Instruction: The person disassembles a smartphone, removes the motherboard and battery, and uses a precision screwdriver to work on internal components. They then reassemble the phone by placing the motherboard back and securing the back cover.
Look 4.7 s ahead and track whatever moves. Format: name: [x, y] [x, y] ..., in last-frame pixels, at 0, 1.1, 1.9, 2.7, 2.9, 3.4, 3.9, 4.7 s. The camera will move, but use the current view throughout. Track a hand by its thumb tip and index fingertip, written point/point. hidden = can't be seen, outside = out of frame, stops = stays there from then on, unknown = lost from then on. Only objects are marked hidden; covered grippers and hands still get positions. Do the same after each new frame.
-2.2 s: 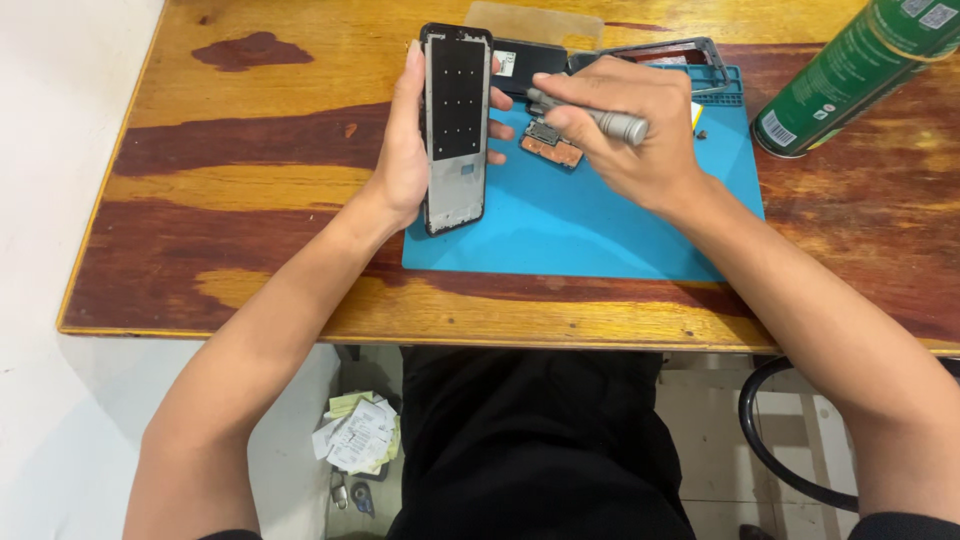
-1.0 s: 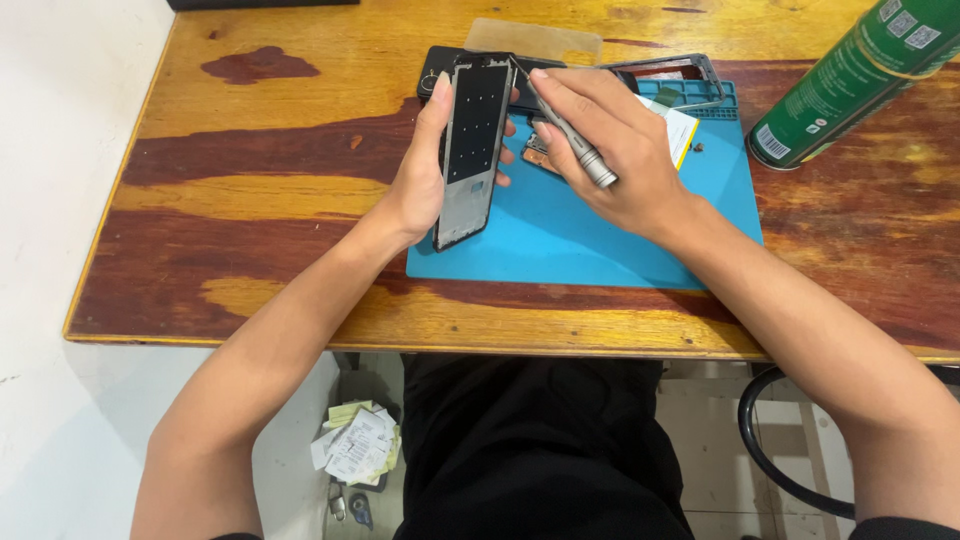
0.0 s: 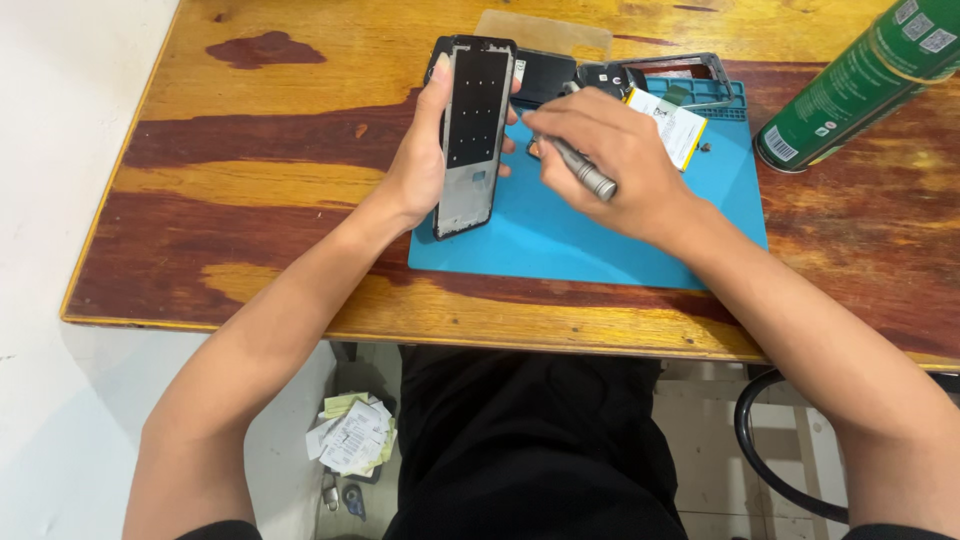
silver precision screwdriver: [569, 156] [564, 171] [562, 197] [557, 204] [557, 198] [559, 200] [557, 201] [552, 206]
left hand: [436, 57]/[518, 83] [427, 53]/[513, 83] [436, 66]/[518, 81] [440, 68]/[523, 86] [440, 65]/[521, 96] [435, 64]/[517, 107] stops
right hand: [539, 152]/[531, 120] [538, 167]/[519, 142] [538, 196]/[520, 188] [526, 214]/[514, 209] [533, 203]/[516, 200] [537, 208]/[517, 202] [535, 207]/[515, 202] [525, 212]/[510, 207]

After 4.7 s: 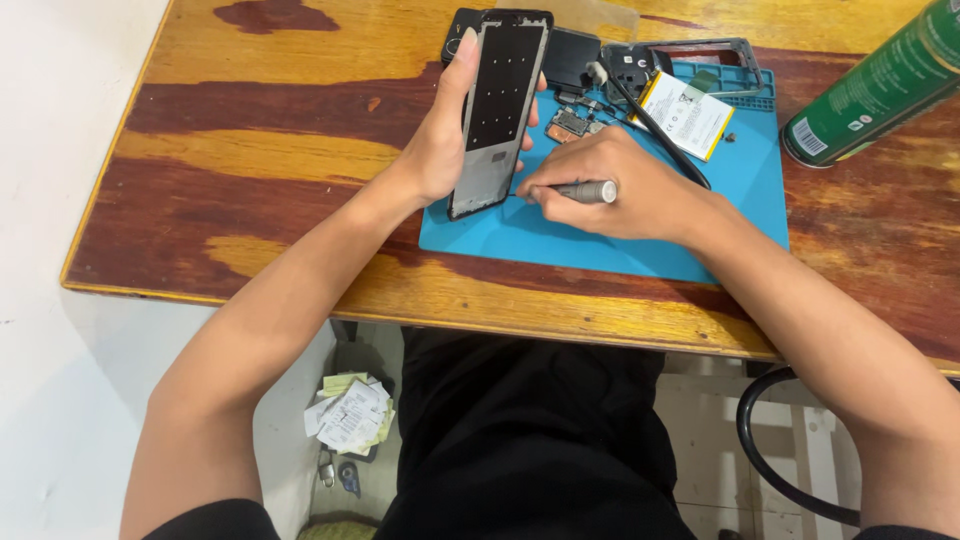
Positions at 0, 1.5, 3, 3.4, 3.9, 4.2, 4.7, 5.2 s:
silver precision screwdriver: [570, 192] [571, 194] [579, 190] [547, 211] [534, 220] [530, 215] [534, 204] [536, 202]
left hand: [458, 35]/[539, 89] [458, 36]/[539, 89] [433, 91]/[543, 102] [424, 74]/[535, 100] [421, 67]/[536, 97] [419, 62]/[533, 93] [418, 58]/[533, 93] [427, 55]/[536, 100]
right hand: [541, 197]/[526, 191] [541, 200]/[528, 193] [554, 205]/[530, 196] [523, 228]/[503, 217] [503, 232]/[485, 215] [498, 224]/[482, 212] [500, 214]/[483, 209] [508, 219]/[493, 210]

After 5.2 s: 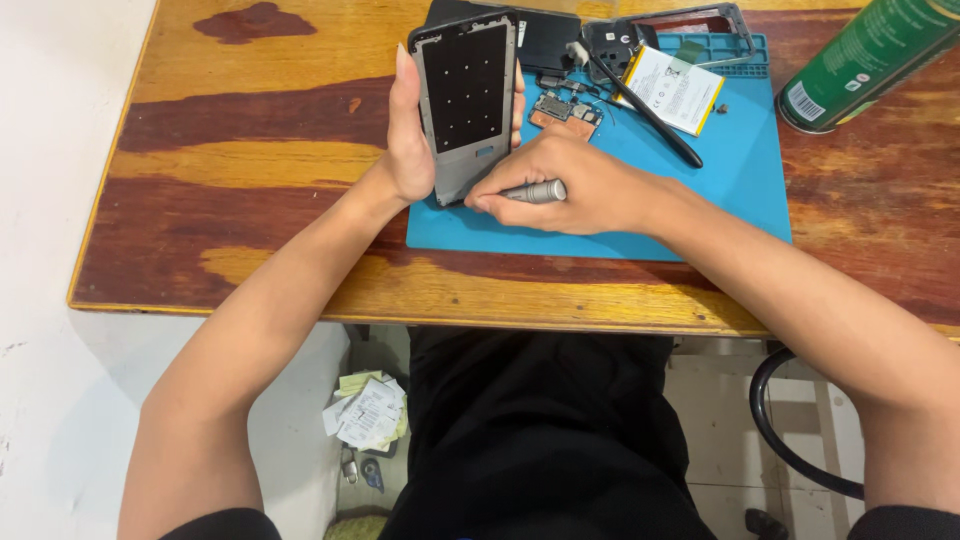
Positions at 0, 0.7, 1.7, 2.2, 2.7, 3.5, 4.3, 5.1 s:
black and silver phone frame: [466, 106] [472, 111] [475, 112] [472, 111] [470, 103] [481, 112] [455, 95] [464, 130]
silver precision screwdriver: [519, 193] [561, 170] [563, 174] [560, 170] [518, 200] [594, 124] [560, 123] [550, 123]
left hand: [390, 51]/[512, 88] [395, 56]/[519, 86] [402, 59]/[518, 99] [396, 56]/[515, 93] [396, 52]/[519, 83] [412, 48]/[531, 88] [414, 31]/[500, 28] [392, 52]/[499, 34]
right hand: [491, 213]/[477, 205] [536, 193]/[515, 185] [540, 193]/[524, 185] [527, 192]/[509, 183] [485, 212]/[466, 205] [543, 106]/[523, 114] [522, 104]/[536, 93] [528, 105]/[515, 53]

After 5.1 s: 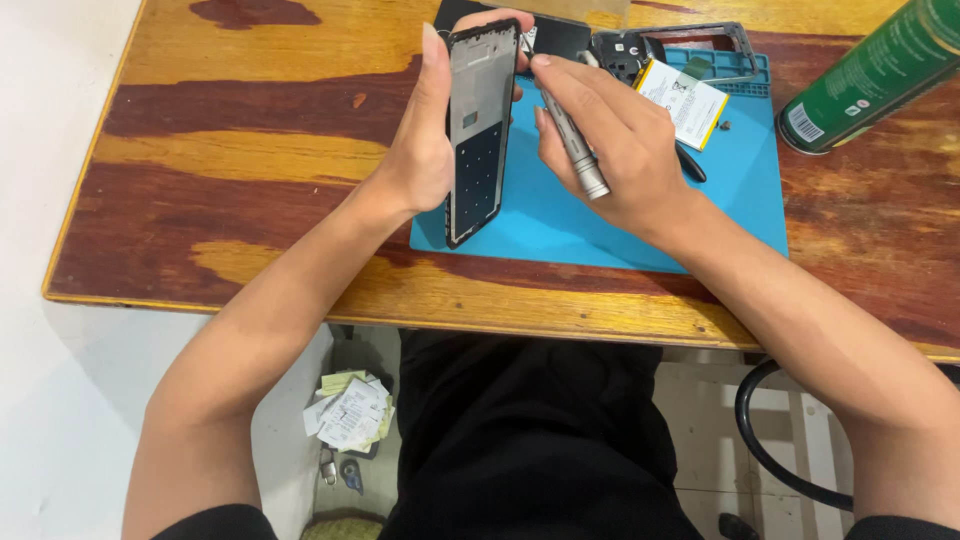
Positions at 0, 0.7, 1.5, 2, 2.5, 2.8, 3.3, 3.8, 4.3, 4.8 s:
silver precision screwdriver: [567, 131] [564, 132] [563, 151] [548, 196] [548, 199] [551, 192] [569, 145] [570, 142] [587, 140] [564, 172]
left hand: [415, 49]/[520, 38] [434, 52]/[521, 39] [430, 41]/[520, 31] [417, 34]/[508, 29] [415, 28]/[509, 29] [417, 31]/[512, 26] [443, 44]/[526, 41] [446, 54]/[526, 40] [448, 53]/[526, 47] [426, 33]/[515, 30]
right hand: [544, 111]/[539, 59] [540, 111]/[534, 59] [535, 137]/[526, 100] [524, 184]/[514, 161] [526, 190]/[521, 159] [529, 176]/[519, 150] [542, 118]/[537, 62] [542, 115]/[535, 61] [552, 117]/[538, 75] [532, 148]/[514, 123]

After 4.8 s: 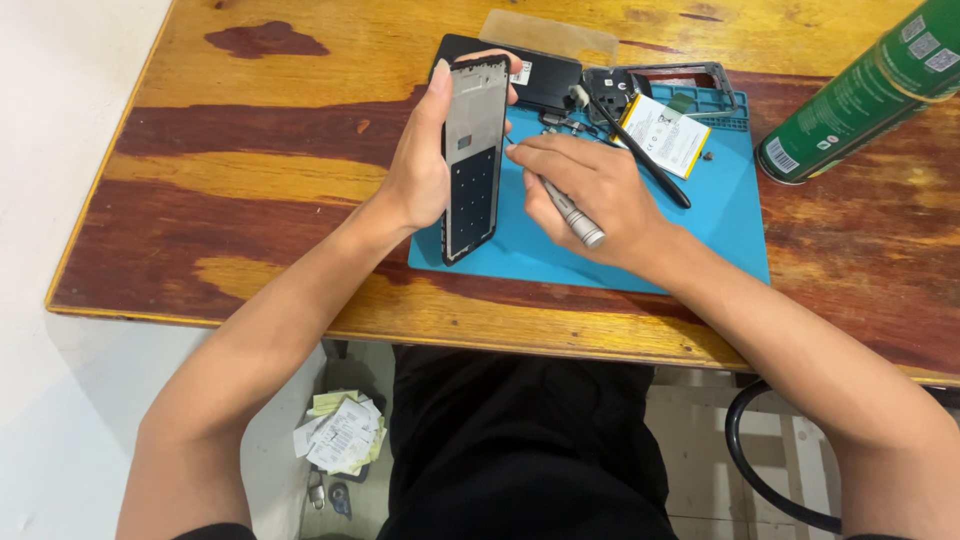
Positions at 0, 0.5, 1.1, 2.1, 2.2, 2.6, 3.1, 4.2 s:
silver precision screwdriver: [558, 197] [557, 219] [575, 212] [559, 216] stops
left hand: [435, 70]/[514, 67] [431, 68]/[513, 67] [431, 71]/[509, 65] [447, 90]/[523, 78] [446, 86]/[521, 77] [445, 85]/[519, 79] [443, 89]/[519, 75] [446, 96]/[525, 84]
right hand: [529, 174]/[512, 151] [527, 197]/[512, 180] [540, 198]/[524, 202] [535, 219]/[518, 235] [534, 221]/[519, 239] stops

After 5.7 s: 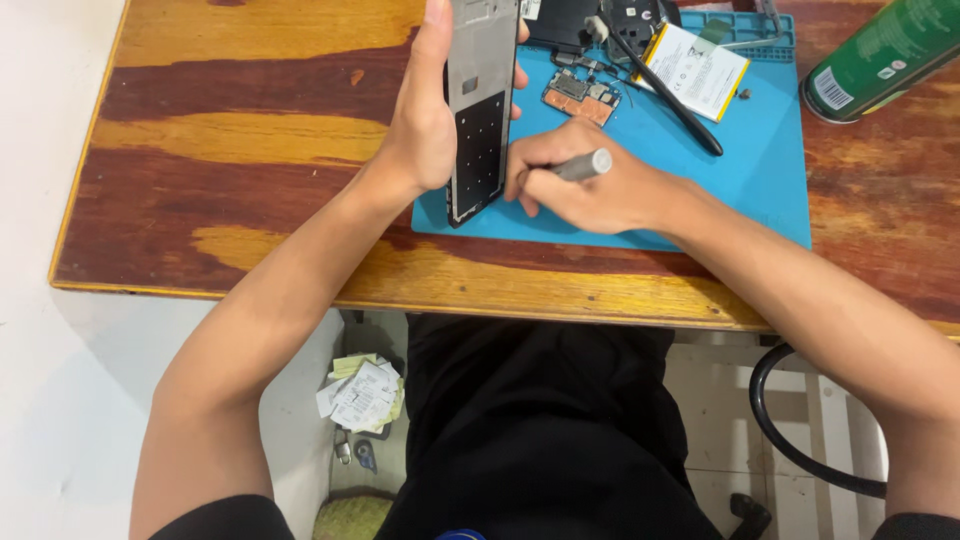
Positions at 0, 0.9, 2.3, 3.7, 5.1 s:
black and silver phone frame: [480, 102] [476, 95] [476, 95] [466, 94] [452, 83]
left hand: [426, 1]/[518, 31] outside outside outside [376, 7]/[481, 1]
right hand: [530, 180]/[522, 203] [522, 185]/[511, 206] [530, 178]/[518, 201] [545, 174]/[536, 196] [557, 195]/[522, 171]

